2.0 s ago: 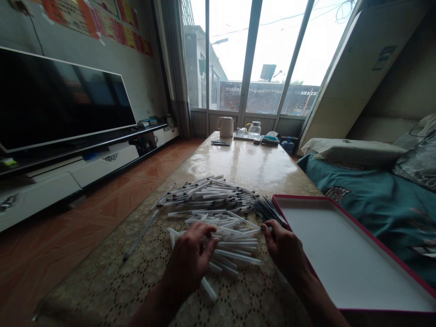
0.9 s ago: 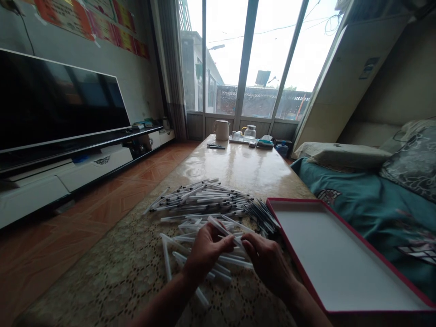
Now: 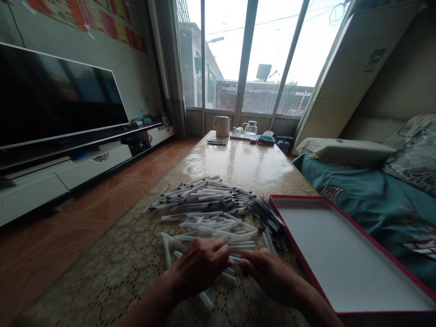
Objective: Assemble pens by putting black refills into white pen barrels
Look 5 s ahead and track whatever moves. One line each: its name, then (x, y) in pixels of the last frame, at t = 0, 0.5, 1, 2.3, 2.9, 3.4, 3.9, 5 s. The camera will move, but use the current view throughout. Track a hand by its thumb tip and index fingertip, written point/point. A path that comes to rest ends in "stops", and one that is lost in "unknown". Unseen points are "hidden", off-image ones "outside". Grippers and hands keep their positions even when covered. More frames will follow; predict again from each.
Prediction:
white pen barrel: (233, 259) (231, 250) (238, 246) (221, 232) stops
left hand: (232, 261)/(223, 265) (226, 244)/(211, 261) (213, 235)/(200, 255) (216, 229)/(216, 228) stops
right hand: (241, 263)/(252, 277) (237, 257)/(246, 264) (248, 251)/(256, 260) (252, 235)/(248, 253) (246, 242)/(247, 251) (244, 242)/(246, 248) (245, 239)/(243, 250) (243, 241)/(241, 246)

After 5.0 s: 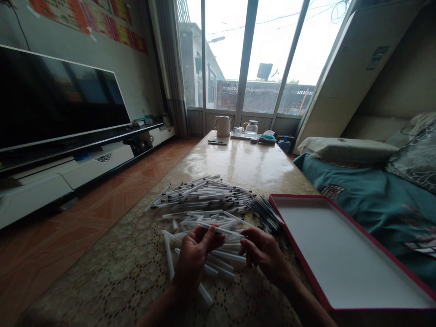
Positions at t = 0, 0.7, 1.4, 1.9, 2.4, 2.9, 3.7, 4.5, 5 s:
white pen barrel: (221, 230) (217, 227) (238, 260) (247, 271) (244, 269) stops
white pen barrel: hidden hidden hidden hidden hidden (184, 197) (233, 232) (233, 247) (230, 243)
black pen refill: hidden (241, 234) (271, 212) (267, 215) (265, 215) hidden hidden hidden hidden
left hand: (217, 228)/(216, 227) (214, 225)/(212, 225) (242, 260)/(239, 255) (240, 267)/(243, 267) (186, 208)/(190, 207) (186, 206)/(190, 206) (224, 234)/(229, 232) (228, 240)/(219, 256) (227, 237)/(218, 253)
right hand: (242, 239)/(241, 244) (246, 238)/(243, 239) (275, 220)/(277, 215) (271, 222)/(270, 218) (269, 223)/(268, 219) (266, 223)/(266, 219) (248, 240)/(244, 242) (237, 252)/(244, 269) (235, 246)/(239, 260)

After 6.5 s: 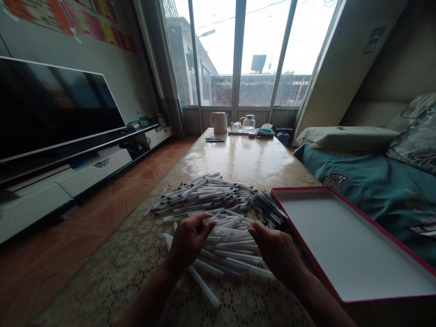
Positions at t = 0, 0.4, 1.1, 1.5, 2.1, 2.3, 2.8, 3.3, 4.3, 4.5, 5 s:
white pen barrel: (240, 218) (238, 233) (229, 231) (222, 228) (221, 229) (220, 229) (221, 230) (221, 229) (221, 230) (221, 230) (218, 228)
left hand: (213, 222)/(213, 221) (228, 233)/(226, 220) (221, 227)/(215, 231) (222, 230)/(224, 227) (222, 228)/(222, 228) (223, 228)/(222, 228) (224, 230)/(225, 228) (223, 228)/(224, 228) (224, 228)/(225, 228) (224, 229)/(225, 229) (220, 225)/(220, 226)
right hand: (253, 229)/(255, 238) (245, 243)/(247, 249) (251, 234)/(252, 252) (248, 233)/(254, 253) (246, 237)/(249, 247) (247, 234)/(246, 244) (249, 232)/(250, 250) (246, 237)/(247, 241) (247, 234)/(246, 244) (249, 233)/(246, 248) (247, 234)/(245, 232)

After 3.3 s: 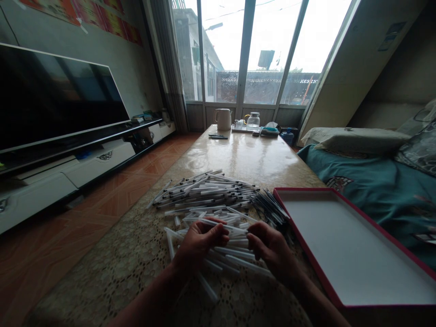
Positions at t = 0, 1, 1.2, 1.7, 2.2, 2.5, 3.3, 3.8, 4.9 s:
white pen barrel: (222, 226) (222, 227) (222, 227) (219, 224) (202, 214) (229, 248) hidden hidden hidden
pile of white pen barrels: (219, 246) (219, 246) (219, 246) (219, 246) (219, 246) (219, 246) (220, 245) (217, 238) (216, 243)
black pen refill: hidden hidden hidden (239, 227) (274, 205) (272, 207) hidden hidden hidden
left hand: (224, 225)/(225, 225) (225, 225)/(225, 225) (225, 226)/(226, 226) (222, 222)/(221, 222) (206, 213)/(207, 210) (238, 251)/(243, 248) (215, 307)/(232, 243) (221, 266)/(225, 221) (214, 272)/(220, 228)
right hand: (247, 235)/(248, 239) (248, 232)/(247, 242) (250, 231)/(246, 246) (248, 232)/(246, 230) (283, 215)/(283, 218) (278, 216)/(280, 212) (242, 245)/(239, 225) (228, 259)/(226, 223) (229, 271)/(225, 236)

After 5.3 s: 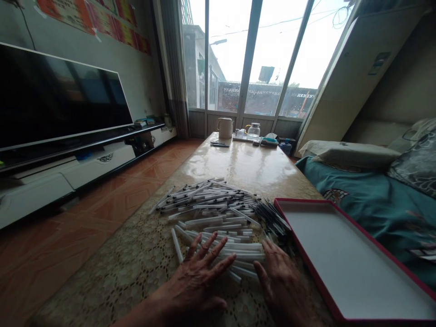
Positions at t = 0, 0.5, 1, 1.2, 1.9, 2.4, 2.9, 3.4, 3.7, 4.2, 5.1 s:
white pen barrel: hidden hidden hidden (202, 198) (205, 198) (234, 247) (233, 258) (232, 250) (232, 257) (257, 226) (227, 233)
left hand: (223, 312)/(235, 257) (210, 232)/(214, 216) (198, 205)/(203, 206) (198, 207)/(203, 206) (202, 204)/(205, 203) (237, 251)/(235, 249) (232, 257)/(223, 264) (231, 252)/(219, 262) (232, 255)/(220, 264) (206, 220)/(198, 238) (221, 229)/(218, 230)
right hand: (256, 265)/(261, 243) (245, 236)/(244, 225) (253, 233)/(251, 225) (253, 233)/(251, 225) (252, 234)/(249, 227) (239, 255)/(239, 254) (238, 263)/(244, 269) (238, 258)/(244, 265) (238, 262)/(244, 270) (263, 234)/(265, 242) (252, 236)/(253, 255)

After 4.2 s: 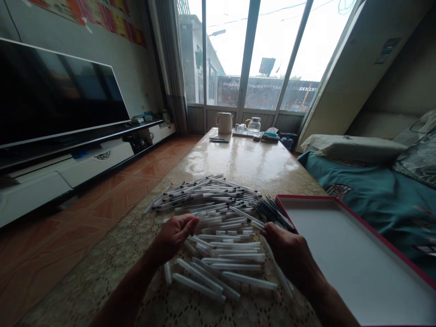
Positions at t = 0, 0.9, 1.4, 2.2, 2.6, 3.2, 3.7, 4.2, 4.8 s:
white pen barrel: (258, 225) (225, 234) (220, 237) (216, 236) (216, 234) (217, 235) (216, 235) (217, 234) (212, 231)
left hand: (203, 220)/(195, 239) (219, 230)/(216, 231) (221, 235)/(224, 235) (220, 233)/(220, 236) (219, 232)/(220, 234) (220, 233)/(221, 235) (219, 233)/(220, 233) (220, 233)/(221, 234) (217, 231)/(217, 231)
right hand: (264, 234)/(266, 242) (253, 237)/(253, 256) (242, 246)/(249, 264) (240, 244)/(242, 253) (241, 243)/(240, 251) (241, 241)/(242, 256) (240, 243)/(240, 244) (244, 239)/(242, 255) (244, 240)/(244, 241)

